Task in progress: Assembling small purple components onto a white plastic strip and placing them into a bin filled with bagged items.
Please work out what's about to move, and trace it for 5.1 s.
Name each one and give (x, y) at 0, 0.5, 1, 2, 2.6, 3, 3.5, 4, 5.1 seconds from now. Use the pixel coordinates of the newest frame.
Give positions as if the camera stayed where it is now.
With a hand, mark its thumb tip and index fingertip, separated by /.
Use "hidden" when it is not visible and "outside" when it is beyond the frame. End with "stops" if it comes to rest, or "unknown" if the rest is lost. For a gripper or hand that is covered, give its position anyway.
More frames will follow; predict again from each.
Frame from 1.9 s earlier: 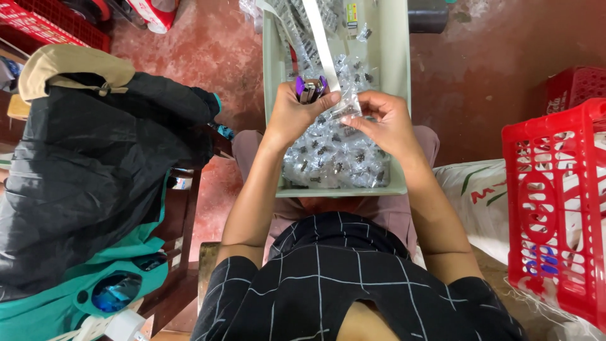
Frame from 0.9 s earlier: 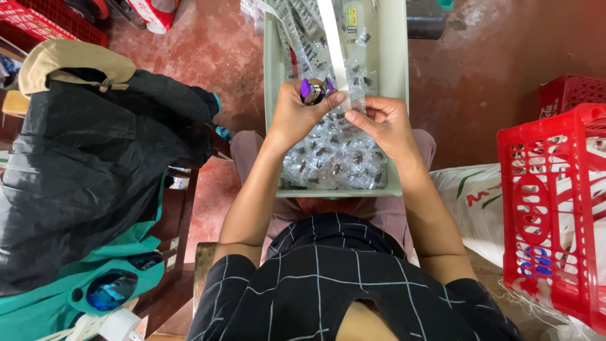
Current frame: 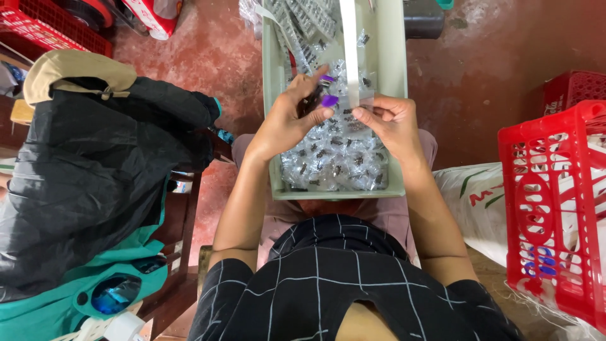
purple stapler: (319, 95) (334, 111) (334, 109) (240, 100) (250, 104) (285, 97) (307, 96) (306, 94) (316, 91)
long white strip: (350, 49) (336, 51) (334, 62) (250, 60) (260, 57) (298, 48) (317, 50) (304, 40) (321, 40)
small clear packet of dark items: (355, 106) (360, 106) (331, 111) (280, 119) (283, 124) (307, 118) hidden hidden hidden
small clear packet of dark items: hidden hidden hidden hidden (334, 97) (339, 118) (336, 122) (338, 112) (348, 106)
left hand: (333, 111)/(328, 65) (347, 127)/(347, 103) (348, 119)/(346, 100) (264, 91)/(262, 99) (271, 98)/(268, 105) (301, 97)/(298, 99) (328, 103)/(322, 108) (332, 96)/(311, 113) (338, 91)/(324, 108)
right hand: (353, 114)/(353, 99) (348, 116)/(353, 112) (341, 111)/(349, 98) (335, 116)/(337, 108) (333, 94)/(333, 90) (336, 108)/(333, 103) (331, 98)/(332, 91) (324, 130)/(330, 112) (341, 111)/(347, 108)

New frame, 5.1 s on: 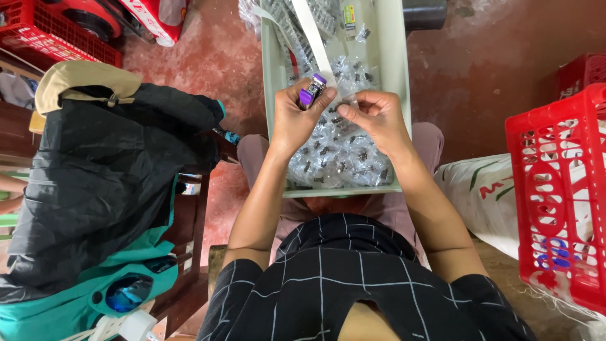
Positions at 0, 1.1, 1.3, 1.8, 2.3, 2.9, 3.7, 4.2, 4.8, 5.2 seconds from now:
purple stapler: (312, 91) (312, 86) (328, 96) (338, 105) (330, 108) (246, 96) (251, 105) (310, 102) (320, 95) (316, 92)
long white strip: (313, 40) (343, 47) (339, 41) (323, 47) (320, 61) (244, 58) (247, 62) (335, 51) (329, 50) (319, 39)
small clear packet of dark items: (345, 104) (356, 98) (357, 96) (362, 99) (328, 105) (290, 111) (278, 119) hidden hidden hidden
small clear packet of dark items: hidden hidden hidden hidden hidden hidden (331, 77) (334, 109) (351, 112) (351, 109)
left hand: (333, 90)/(321, 107) (320, 98)/(312, 61) (335, 112)/(330, 82) (345, 113)/(345, 94) (341, 115)/(339, 102) (270, 90)/(267, 98) (269, 100)/(265, 105) (326, 103)/(319, 108) (346, 97)/(334, 106) (341, 91)/(325, 106)
right hand: (338, 109)/(344, 106) (354, 104)/(354, 94) (354, 102)/(358, 98) (349, 109)/(359, 108) (340, 112)/(347, 97) (313, 77)/(312, 74) (324, 65)/(323, 57) (333, 95)/(333, 88) (351, 106)/(354, 100) (340, 128)/(345, 107)

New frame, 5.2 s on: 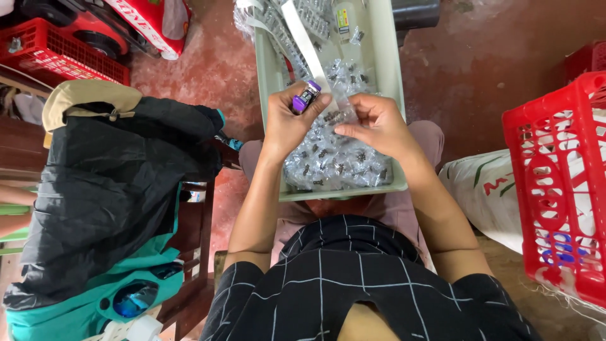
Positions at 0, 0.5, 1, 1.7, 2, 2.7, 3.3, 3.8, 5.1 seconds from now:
purple stapler: (305, 98) (305, 100) (304, 99) (295, 102) (303, 97) (321, 116) (318, 117) (297, 99) (335, 106)
long white strip: (305, 47) (299, 49) (301, 49) (317, 54) (326, 55) (312, 84) (321, 70) (329, 60) (334, 62)
left hand: (330, 96)/(315, 111) (331, 102)/(315, 114) (333, 102)/(318, 111) (321, 100)/(313, 109) (314, 101)/(311, 74) (333, 127)/(331, 108) (330, 126)/(328, 109) (303, 105)/(306, 98) (342, 123)/(332, 105)
right hand: (331, 132)/(334, 111) (332, 125)/(337, 119) (330, 120)/(332, 118) (333, 116)/(336, 110) (338, 111)/(342, 104) (340, 120)/(345, 117) (341, 107)/(338, 101) (347, 102)/(338, 99) (340, 106)/(336, 104)

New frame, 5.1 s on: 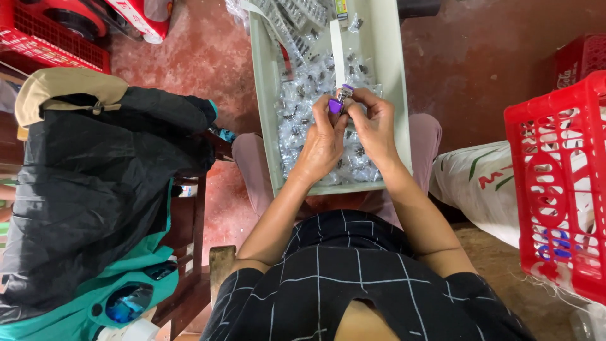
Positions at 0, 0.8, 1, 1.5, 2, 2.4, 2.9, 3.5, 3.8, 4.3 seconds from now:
purple stapler: (339, 101) (343, 104) (342, 101) (326, 100) (325, 107) (325, 105) (308, 93) (323, 100) (324, 99) (307, 89)
long white strip: (338, 55) (349, 49) (354, 46) (365, 51) (349, 49) (344, 53) (321, 48) (334, 49) (332, 40) (346, 49)
small clear packet of dark items: hidden hidden hidden (357, 113) (354, 114) (351, 117) (341, 106) (347, 108) (349, 104) (355, 100)
left hand: (346, 119)/(336, 101) (346, 118)/(342, 93) (332, 105)/(354, 107) (322, 110)/(329, 103) (357, 117)/(347, 105) (353, 114)/(344, 108) (330, 89)/(322, 106) (341, 97)/(331, 110) (342, 97)/(329, 108) (334, 90)/(334, 93)
right hand: (344, 101)/(340, 99) (347, 101)/(341, 97) (345, 101)/(343, 85) (362, 96)/(372, 72) (353, 102)/(363, 97) (345, 107)/(352, 104) (335, 124)/(344, 112) (347, 116)/(350, 114) (346, 115)/(350, 113) (347, 107)/(351, 101)

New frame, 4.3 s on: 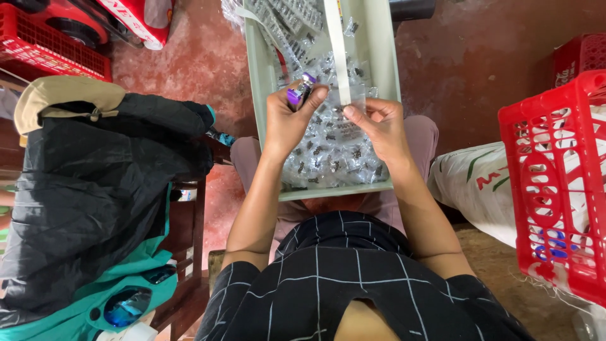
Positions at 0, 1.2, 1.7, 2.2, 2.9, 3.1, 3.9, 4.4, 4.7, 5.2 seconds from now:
purple stapler: (300, 92) (333, 111) (331, 112) (310, 93) (221, 119) (230, 124) (313, 114) (313, 100) (320, 99) (323, 103)
long white strip: (338, 52) (329, 60) (328, 84) (315, 60) (212, 80) (230, 88) (338, 82) (319, 70) (311, 58) (321, 61)
small clear packet of dark items: (348, 102) (357, 104) (350, 109) (342, 114) (258, 126) (271, 138) hidden hidden hidden hidden
small clear packet of dark items: hidden hidden hidden hidden hidden (332, 117) (345, 115) (346, 123) (353, 111) (349, 109)
left hand: (327, 92)/(326, 95) (340, 121)/(340, 98) (339, 120)/(339, 108) (319, 106)/(311, 91) (242, 107)/(239, 122) (255, 113)/(251, 118) (332, 112)/(327, 115) (335, 103)/(324, 118) (340, 102)/(323, 118) (341, 103)/(320, 121)
right hand: (341, 109)/(344, 103) (347, 113)/(348, 107) (344, 117)/(350, 102) (335, 108)/(343, 81) (336, 139)/(331, 129) (330, 117)/(332, 109) (342, 108)/(344, 101) (348, 116)/(351, 110) (336, 129)/(344, 96) (340, 121)/(344, 115)

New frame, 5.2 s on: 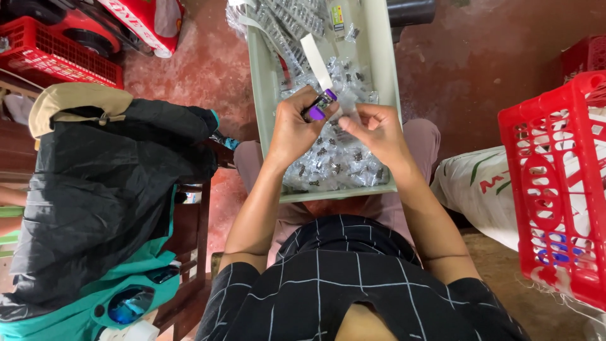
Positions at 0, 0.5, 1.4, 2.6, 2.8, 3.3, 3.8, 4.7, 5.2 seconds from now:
purple stapler: (320, 105) (311, 102) (320, 101) (327, 99) (345, 101) (350, 103) (346, 100) (325, 111) (346, 132)
long white strip: (317, 64) (328, 67) (348, 58) (342, 59) (345, 53) (360, 47) (366, 43) hidden hidden
small clear packet of dark items: (346, 111) (347, 107) (357, 104) (354, 105) hidden hidden hidden hidden hidden
left hand: (338, 105)/(318, 123) (329, 103)/(311, 118) (332, 114)/(324, 89) (332, 110)/(330, 94) (344, 118)/(340, 99) (348, 121)/(345, 103) (341, 108)/(344, 88) (325, 114)/(324, 97) (336, 139)/(349, 144)
right hand: (337, 122)/(341, 117) (336, 114)/(337, 111) (353, 109)/(354, 102) (352, 105)/(351, 98) (345, 105)/(347, 98) (355, 100)/(353, 94) (358, 105)/(354, 95) (349, 109)/(344, 104) (332, 118)/(327, 125)

